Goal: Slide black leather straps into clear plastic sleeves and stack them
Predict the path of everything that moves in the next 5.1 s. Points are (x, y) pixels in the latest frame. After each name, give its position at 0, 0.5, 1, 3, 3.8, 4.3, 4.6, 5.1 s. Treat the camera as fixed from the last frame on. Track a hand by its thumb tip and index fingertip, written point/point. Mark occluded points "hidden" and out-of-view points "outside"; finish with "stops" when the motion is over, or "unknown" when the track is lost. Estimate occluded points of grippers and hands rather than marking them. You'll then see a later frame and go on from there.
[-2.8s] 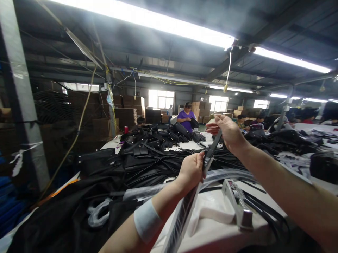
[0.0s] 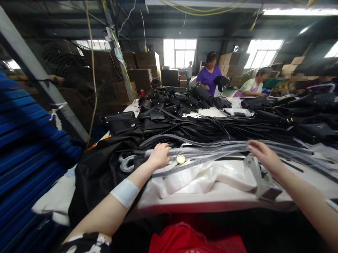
clear plastic sleeve: hidden hidden hidden (230, 183) (223, 196) (206, 226) (202, 209) (197, 211)
left hand: (171, 157)/(171, 148) (182, 170)/(184, 160) (180, 170)/(182, 161) unknown
right hand: (248, 145)/(245, 142) (234, 206)/(230, 201) (241, 212)/(235, 207) (247, 168)/(237, 167) (225, 174)/(218, 176) (198, 209)/(190, 222) (197, 235)/(189, 244) (198, 208)/(195, 217)

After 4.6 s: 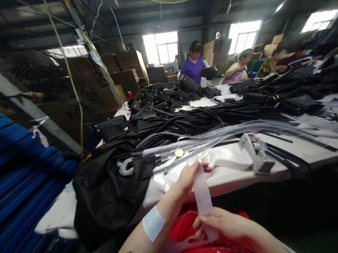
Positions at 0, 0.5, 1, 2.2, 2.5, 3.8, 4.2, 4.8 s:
clear plastic sleeve: (202, 193) (199, 196) (196, 206) (197, 195) (205, 192) hidden hidden (179, 178)
black leather strap: hidden hidden hidden hidden hidden hidden (172, 120) (190, 121)
left hand: (200, 161)/(208, 166) (196, 166)/(200, 170) (204, 176)/(205, 180) (206, 178)/(198, 178) (203, 177)/(203, 177) unknown
right hand: (201, 217)/(195, 227) (199, 193)/(198, 201) (197, 192)/(193, 195) (206, 192)/(201, 197) (209, 180)/(202, 181) (172, 126)/(172, 125) (167, 118)/(168, 119) (185, 110)/(184, 111)

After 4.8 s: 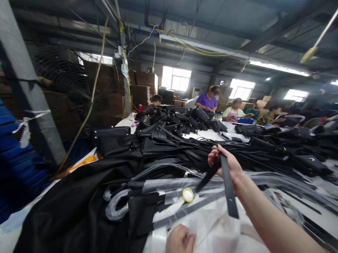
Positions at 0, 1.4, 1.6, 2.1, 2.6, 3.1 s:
clear plastic sleeve: (189, 243) outside outside outside outside outside
black leather strap: (222, 163) outside outside outside outside outside
left hand: (190, 236)/(189, 244) outside outside outside outside outside
right hand: (215, 147)/(215, 149) outside outside outside outside outside

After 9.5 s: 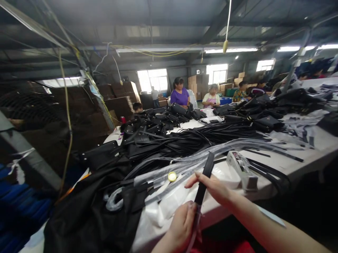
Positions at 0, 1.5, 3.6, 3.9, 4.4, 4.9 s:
clear plastic sleeve: hidden (201, 178) (198, 140) (192, 150) stops
black leather strap: (202, 190) (202, 171) (198, 140) (192, 150) stops
right hand: (195, 170)/(185, 186) (210, 90)/(197, 103) (238, 103)/(238, 106) (218, 168)/(216, 165) (239, 205)/(236, 208) (240, 210)/(235, 214)

